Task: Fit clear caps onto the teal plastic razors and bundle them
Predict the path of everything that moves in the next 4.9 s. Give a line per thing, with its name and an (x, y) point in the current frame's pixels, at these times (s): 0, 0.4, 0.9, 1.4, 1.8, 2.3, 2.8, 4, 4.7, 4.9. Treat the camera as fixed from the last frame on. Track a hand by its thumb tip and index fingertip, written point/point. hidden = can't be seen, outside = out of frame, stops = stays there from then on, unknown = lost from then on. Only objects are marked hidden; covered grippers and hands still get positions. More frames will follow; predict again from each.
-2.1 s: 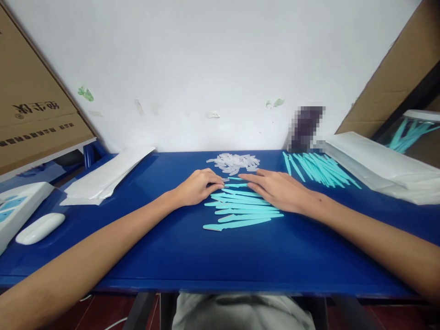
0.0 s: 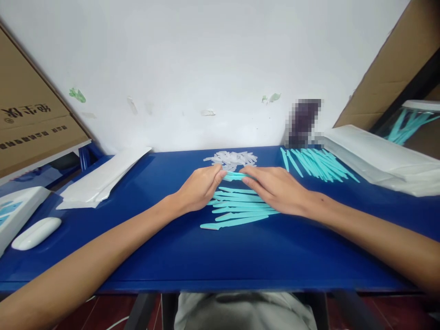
left hand: (227, 173)/(217, 185) (222, 182)/(213, 187) (213, 175)/(214, 177) (211, 174)/(215, 172) (213, 194)/(218, 196) (202, 175)/(203, 176) (209, 173)/(214, 161) (209, 170)/(212, 158) (209, 169)/(216, 155) (210, 167)/(216, 158)
right hand: (244, 180)/(239, 180) (245, 180)/(243, 182) (247, 182)/(245, 181) (251, 186)/(255, 188) (252, 189)/(252, 191) (249, 188)/(251, 190) (244, 192)/(248, 197) (256, 193)/(259, 199) (248, 192)/(253, 199) (257, 190)/(260, 195)

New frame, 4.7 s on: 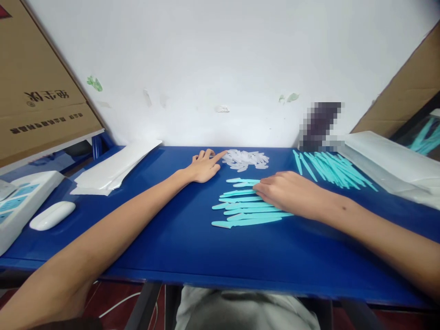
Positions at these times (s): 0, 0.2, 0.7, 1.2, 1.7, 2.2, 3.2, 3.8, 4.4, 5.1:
pair of teal plastic razors: (247, 192) (251, 189) (263, 180) (265, 180) (262, 174) (262, 174) (267, 161) (268, 159) (280, 154) (275, 161)
pair of clear razor caps: (224, 155) (224, 159) (209, 166) (217, 181) (216, 180) (215, 178) (212, 166) (249, 174) (255, 179) (267, 188)
left hand: (220, 166)/(227, 152) (221, 164)/(227, 155) (206, 168)/(210, 168) (219, 183)/(220, 181) (215, 176)/(217, 173) (217, 182)/(221, 176) (217, 171)/(221, 165) (257, 174)/(251, 173) (254, 170)/(240, 168) (263, 194)/(272, 184)
right hand: (260, 192)/(265, 199) (269, 190)/(272, 195) (274, 182)/(272, 185) (279, 178)/(278, 184) (273, 176)/(267, 176) (273, 176)/(266, 178) (278, 166)/(281, 178) (260, 171)/(256, 172) (264, 171)/(262, 175) (263, 176)/(264, 182)

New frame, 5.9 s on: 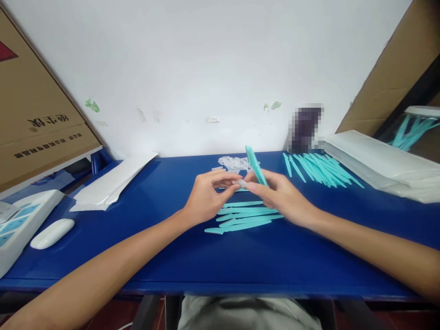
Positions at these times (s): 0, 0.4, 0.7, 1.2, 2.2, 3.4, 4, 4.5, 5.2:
pair of teal plastic razors: (256, 168) (259, 166) (262, 166) (255, 171) (246, 185) (248, 184) (249, 183) (245, 185) (245, 185)
pair of clear razor caps: (241, 184) (242, 181) (238, 183) (238, 189) (224, 186) (226, 184) stops
left hand: (241, 186)/(243, 180) (243, 186)/(242, 180) (243, 186)/(238, 179) (237, 193)/(235, 193) (223, 191)/(223, 193) (223, 187)/(219, 187) (221, 184)/(217, 184) (226, 189)/(221, 189) (227, 189)/(223, 188)
right hand: (245, 183)/(245, 187) (247, 178)/(244, 186) (246, 183)/(240, 189) (241, 188)/(235, 192) (254, 188)/(252, 181) (253, 189)/(264, 188) (255, 186)/(270, 186) (253, 185)/(265, 192) (256, 183)/(267, 196)

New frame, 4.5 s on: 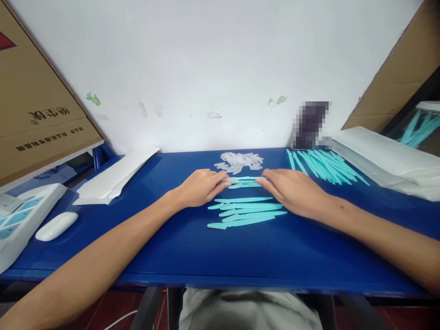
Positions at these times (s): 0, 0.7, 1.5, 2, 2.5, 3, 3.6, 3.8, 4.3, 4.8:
pair of teal plastic razors: (245, 202) (245, 202) (245, 202) (245, 202) (245, 202) (248, 207) (249, 206) (251, 185) (254, 170) (258, 173)
pair of clear razor caps: hidden hidden hidden (225, 166) (218, 168) (217, 170) (218, 171) (218, 173) (214, 171) (214, 170)
left hand: (229, 185)/(224, 185) (231, 185)/(226, 183) (227, 175)/(219, 177) (219, 177)/(226, 167) (216, 175)/(221, 172) (213, 171)/(216, 167) (215, 176)/(218, 176) (215, 176)/(216, 178) (213, 173)/(215, 173) (213, 169)/(215, 171)
right hand: (258, 181)/(269, 188) (260, 179)/(271, 192) (256, 186)/(251, 184) (256, 189)/(266, 195) (252, 204)/(253, 203) (263, 213)/(267, 212) (264, 208)/(268, 209) (260, 190)/(260, 191) (260, 176)/(255, 176) (263, 178)/(256, 175)

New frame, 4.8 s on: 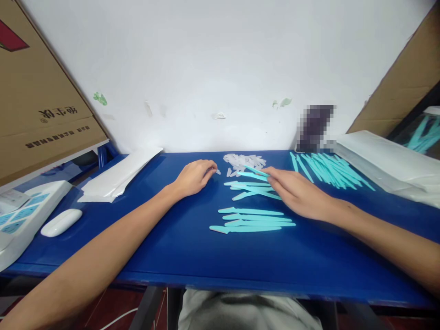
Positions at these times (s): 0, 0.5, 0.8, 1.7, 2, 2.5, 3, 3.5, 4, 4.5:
pair of teal plastic razors: (261, 175) (263, 174) (262, 174) (265, 170) (264, 171) (263, 174) (262, 177) (260, 179) (254, 183) (252, 184)
pair of clear razor caps: (217, 171) (216, 173) (217, 174) (216, 173) (217, 176) (216, 176) (214, 178) (214, 179) (223, 179) (230, 181)
left hand: (215, 170)/(217, 172) (217, 173)/(220, 174) (217, 176)/(220, 177) (217, 171)/(220, 171) (215, 174)/(220, 177) (216, 176)/(219, 179) (215, 180)/(211, 182) (216, 180)/(214, 181) (222, 181)/(214, 180) (227, 182)/(219, 184)
right hand: (266, 180)/(259, 178) (266, 177)/(261, 177) (266, 177)/(258, 176) (271, 173)/(261, 173) (269, 175)/(261, 175) (267, 177)/(259, 175) (267, 178)/(259, 178) (265, 182)/(256, 177) (263, 186)/(251, 178) (263, 188)/(249, 178)

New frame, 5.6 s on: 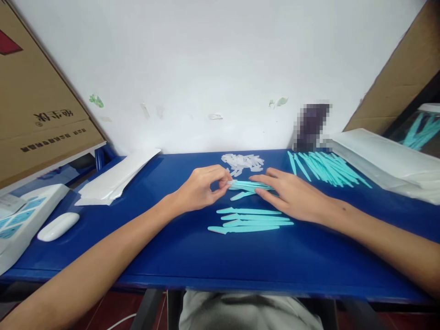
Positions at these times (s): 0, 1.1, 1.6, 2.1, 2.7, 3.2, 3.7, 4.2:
pair of teal plastic razors: (250, 212) (250, 212) (250, 212) (250, 212) (250, 212) (250, 210) (253, 213) (252, 170)
pair of clear razor caps: hidden hidden (233, 173) (233, 173) (231, 174) (216, 177) stops
left hand: (229, 185)/(220, 191) (243, 183)/(230, 195) (213, 160)/(203, 170) (218, 174)/(220, 173) (227, 180)/(238, 175) (216, 171)/(219, 175) (219, 177)/(216, 170) (213, 178)/(213, 178)
right hand: (258, 189)/(250, 179) (256, 191)/(253, 190) (253, 197)/(246, 186) (257, 196)/(250, 188) (255, 219)/(254, 219) (260, 212)/(258, 214) (263, 217)/(271, 218) (261, 177)/(256, 176)

